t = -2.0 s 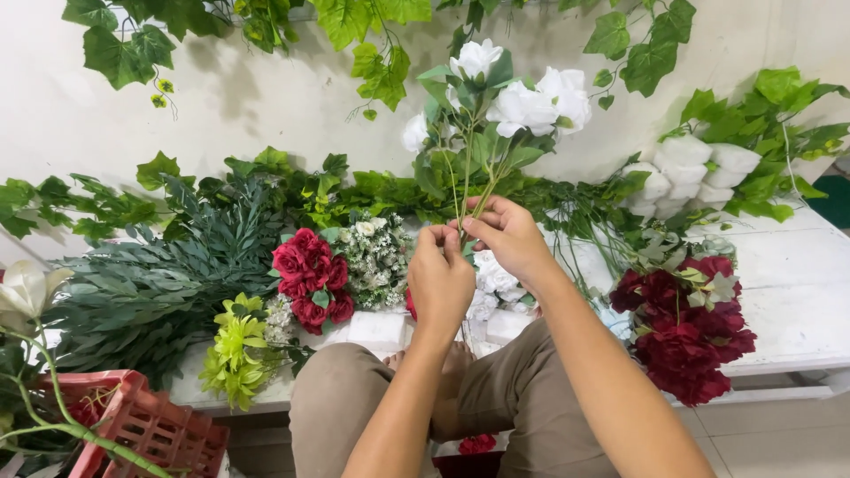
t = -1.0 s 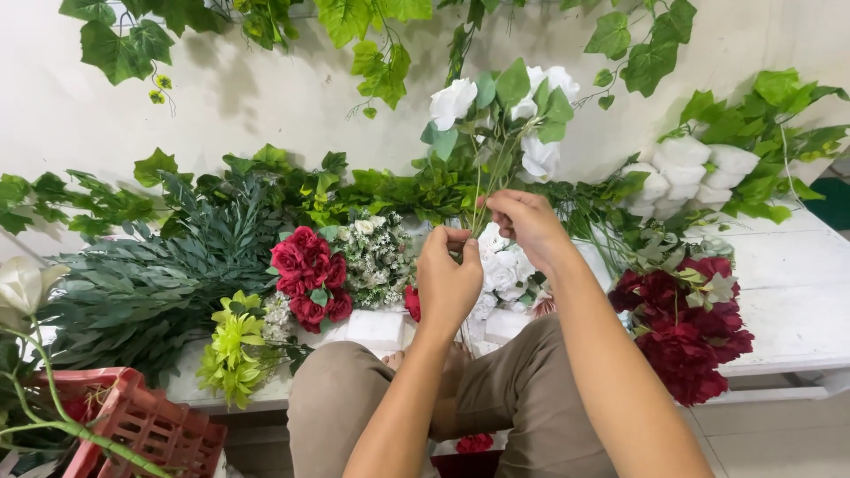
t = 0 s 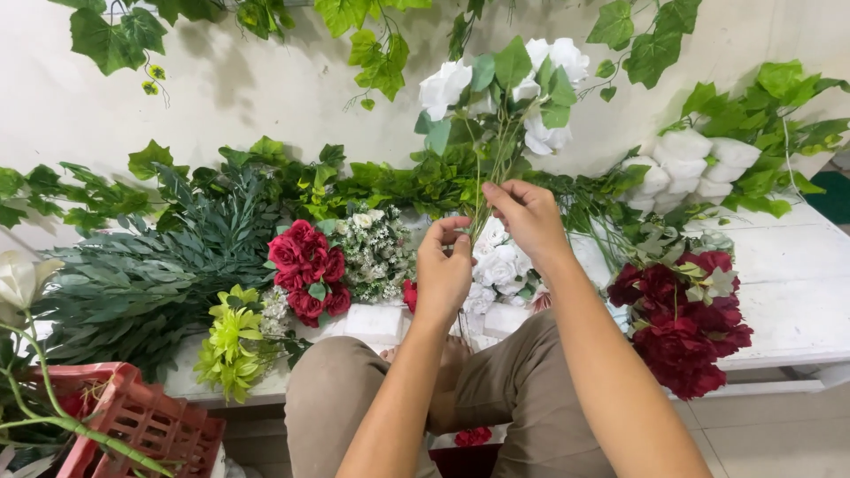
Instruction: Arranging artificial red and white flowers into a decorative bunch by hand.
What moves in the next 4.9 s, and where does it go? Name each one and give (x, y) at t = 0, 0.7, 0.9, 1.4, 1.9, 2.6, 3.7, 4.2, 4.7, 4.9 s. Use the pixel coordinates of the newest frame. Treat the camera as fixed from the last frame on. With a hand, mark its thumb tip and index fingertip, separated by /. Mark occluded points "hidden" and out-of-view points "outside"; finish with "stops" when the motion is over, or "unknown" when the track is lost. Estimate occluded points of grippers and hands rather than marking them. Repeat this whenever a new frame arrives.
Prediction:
white artificial rose bunch with green stems: (497, 143) (495, 142) (506, 151) (480, 184) (454, 194) (468, 216) (483, 212) (484, 206) (470, 184) (476, 184)
left hand: (460, 240)/(469, 221) (459, 242)/(476, 225) (462, 243)/(480, 229) (444, 220)/(457, 204) (422, 207)/(423, 207) (460, 225)/(452, 213) (481, 240)/(498, 246) (496, 244)/(509, 246) (454, 235)/(440, 219) (467, 237)/(466, 228)
right hand: (484, 187)/(489, 205) (490, 190)/(480, 164) (494, 187)/(485, 167) (471, 218)/(462, 222) (448, 248)/(444, 254) (471, 221)/(471, 200) (509, 192)/(505, 189) (461, 233)/(466, 222) (480, 205)/(477, 196) (485, 198)/(478, 187)

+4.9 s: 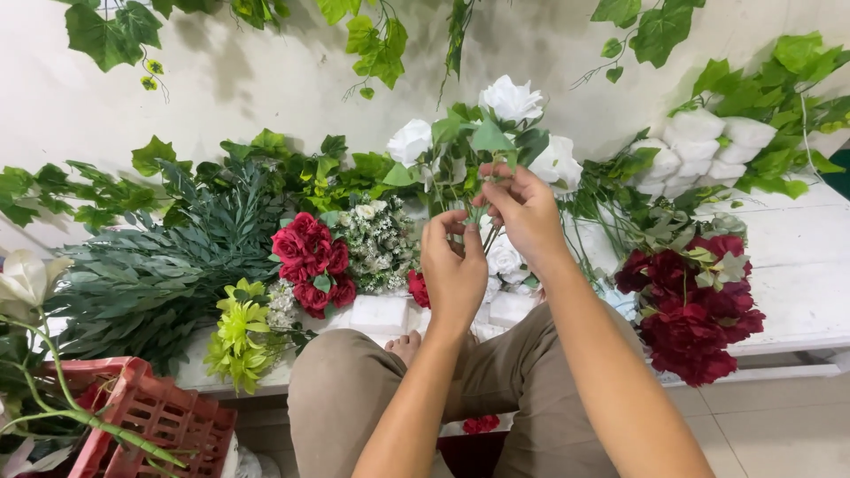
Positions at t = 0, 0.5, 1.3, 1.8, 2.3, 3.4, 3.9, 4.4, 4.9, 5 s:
white artificial rose bunch with green stems: (478, 173) (477, 173) (481, 174) (449, 170) (457, 169) (496, 152) (479, 159) (480, 160) (486, 161) (491, 163)
left hand: (469, 227)/(469, 218) (472, 223)/(475, 225) (472, 227)/(480, 231) (437, 219)/(451, 221) (450, 226)/(424, 207) (461, 225)/(463, 225) (457, 227)/(462, 232) (458, 225)/(460, 225) (458, 222)/(459, 222) (454, 221)/(453, 218)
right hand: (487, 186)/(481, 175) (491, 187)/(483, 180) (492, 176)/(489, 184) (477, 211)/(486, 227) (463, 223)/(471, 221) (471, 211)/(477, 205) (467, 212)/(474, 209) (469, 214)/(473, 208) (477, 208)/(478, 205) (477, 209)/(481, 207)

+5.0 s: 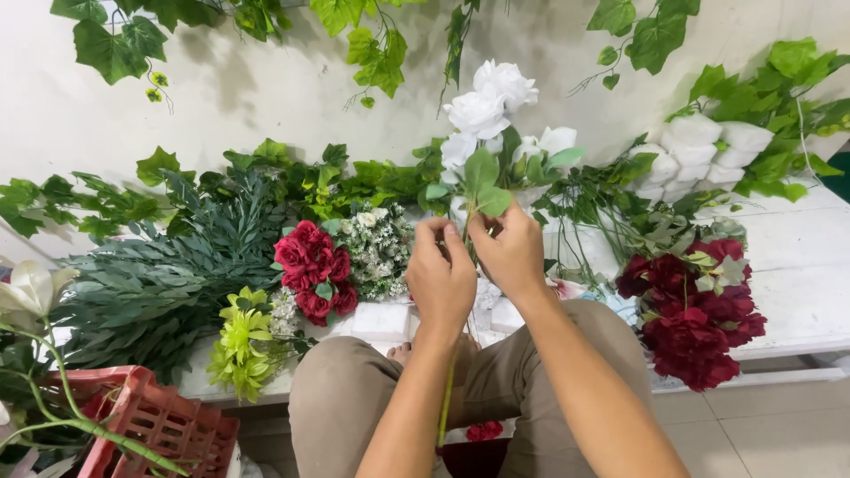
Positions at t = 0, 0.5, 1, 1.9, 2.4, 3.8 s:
white artificial rose bunch with green stems: (489, 173) (473, 203) (460, 215) (457, 238) (456, 241) (450, 252)
left hand: (453, 229)/(453, 226) (463, 211)/(453, 199) (444, 227)/(440, 225) (428, 221)/(425, 230) (438, 222)/(428, 230) (386, 209)/(375, 212)
right hand: (476, 217)/(480, 215) (454, 258)/(465, 230) (444, 267)/(456, 241) (452, 290)/(455, 268) (450, 295)/(450, 268) (453, 301)/(446, 286)

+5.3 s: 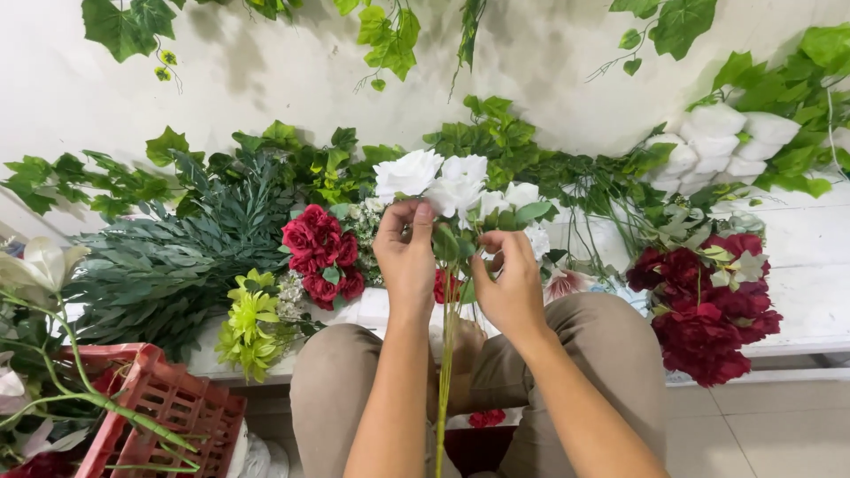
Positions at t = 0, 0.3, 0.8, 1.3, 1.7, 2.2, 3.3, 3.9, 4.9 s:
white artificial rose bunch with green stems: (458, 232) (454, 242) (459, 235) (472, 216) (468, 214) (453, 188) (486, 171) (473, 167) (474, 172)
left hand: (422, 206)/(425, 206) (420, 207)/(425, 205) (430, 228)/(409, 215) (465, 258)/(467, 251) (493, 263)/(499, 275) (464, 253)/(471, 247) (466, 262)/(473, 254) (468, 261)/(472, 257) (463, 263)/(488, 266)
right hand: (475, 260)/(483, 238) (446, 283)/(444, 279) (458, 251)/(462, 249) (469, 233)/(471, 234) (490, 173)/(490, 177) (496, 225)/(503, 208) (490, 197)/(492, 201) (515, 190)/(501, 192) (510, 199)/(505, 215)

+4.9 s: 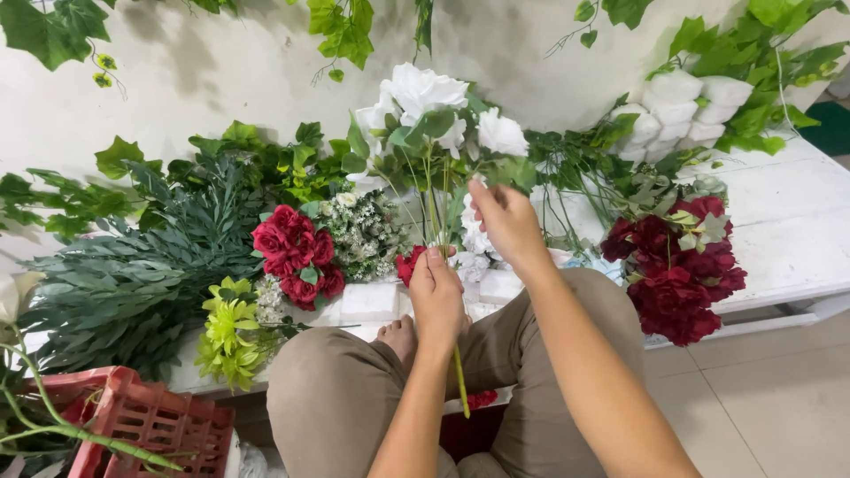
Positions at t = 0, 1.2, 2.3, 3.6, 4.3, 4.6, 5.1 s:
white artificial rose bunch with green stems: (432, 159) (527, 134) (542, 132) (557, 130) (559, 125) (571, 126) (576, 121)
left hand: (431, 253)/(457, 253) (485, 272)/(478, 268) (488, 277)/(508, 294) (494, 288)/(506, 307) (492, 286)/(495, 303) (502, 285)/(509, 303) (499, 292)/(510, 311)
right hand: (472, 183)/(469, 199) (498, 130)/(494, 146) (526, 120)/(527, 145) (541, 124)/(541, 147) (537, 134)/(549, 145) (545, 133)/(562, 149) (558, 129)/(578, 147)

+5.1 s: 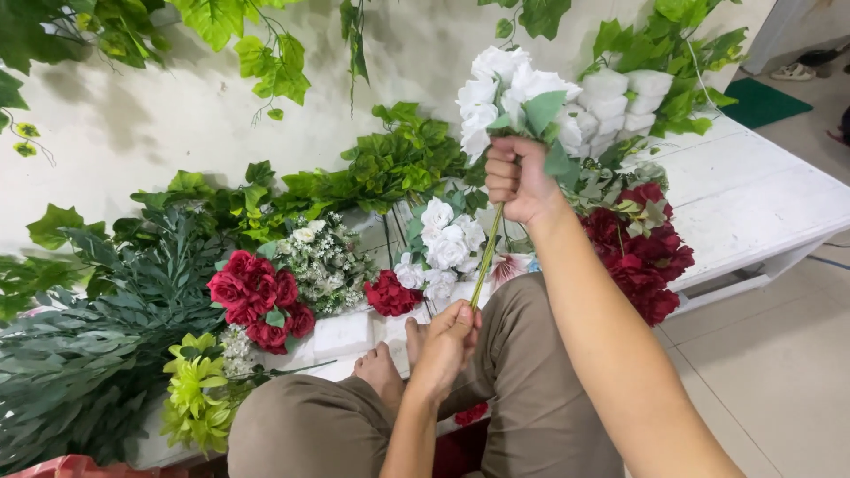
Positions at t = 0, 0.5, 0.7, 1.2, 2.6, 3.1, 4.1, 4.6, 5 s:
white artificial rose bunch with green stems: (513, 135) (517, 149) (512, 147) (509, 156) (506, 161) (506, 161) (510, 156) (497, 158) (509, 155)
left hand: (463, 307)/(476, 325) (455, 311)/(443, 287) (464, 298)/(456, 315) (451, 297)/(443, 299) (453, 292)/(455, 319) (455, 292)/(456, 323) (460, 292)/(456, 317) (453, 294)/(451, 314) (455, 296)/(449, 312)
right hand: (498, 144)/(520, 159) (494, 149)/(504, 165) (488, 152)/(503, 169) (476, 150)/(486, 157) (475, 168)/(468, 163) (477, 168)/(480, 166) (485, 168)/(506, 175) (482, 163)/(490, 168) (493, 161)/(502, 174)

